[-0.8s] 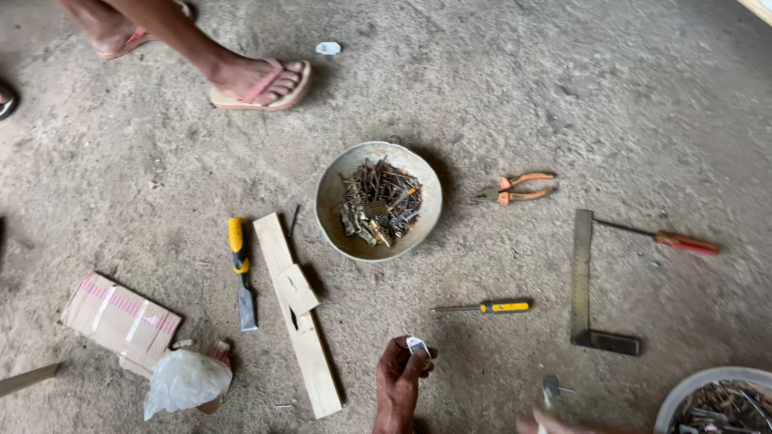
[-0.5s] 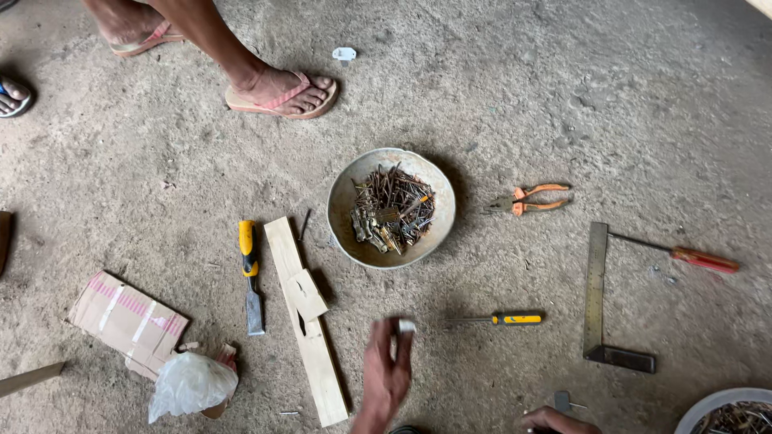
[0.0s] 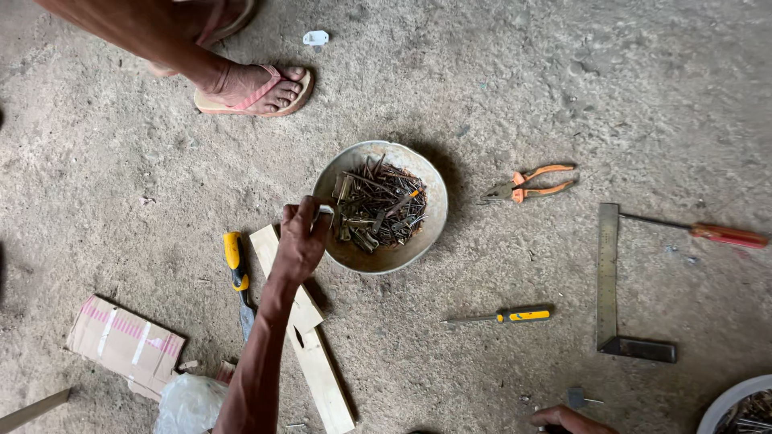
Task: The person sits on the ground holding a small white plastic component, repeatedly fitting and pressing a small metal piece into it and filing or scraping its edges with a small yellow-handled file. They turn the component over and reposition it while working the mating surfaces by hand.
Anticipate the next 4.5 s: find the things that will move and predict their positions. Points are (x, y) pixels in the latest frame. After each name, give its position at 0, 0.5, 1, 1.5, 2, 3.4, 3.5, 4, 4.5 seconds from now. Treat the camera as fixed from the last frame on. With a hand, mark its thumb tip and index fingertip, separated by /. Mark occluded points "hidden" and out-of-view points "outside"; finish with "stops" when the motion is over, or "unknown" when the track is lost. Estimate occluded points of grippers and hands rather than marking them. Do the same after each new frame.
small white plastic catch component: (324, 211) (435, 359) outside (483, 404) (483, 420) outside outside (461, 417) (432, 411)
white cigarette: hidden (579, 407) outside hidden hidden hidden hidden hidden hidden
left hand: (331, 205)/(333, 192) (438, 360)/(437, 360) outside (484, 414)/(488, 398) (480, 425)/(481, 414) outside outside (467, 426)/(463, 420) (441, 414)/(439, 409)
right hand: (534, 430)/(524, 416) outside/(588, 414) outside unknown

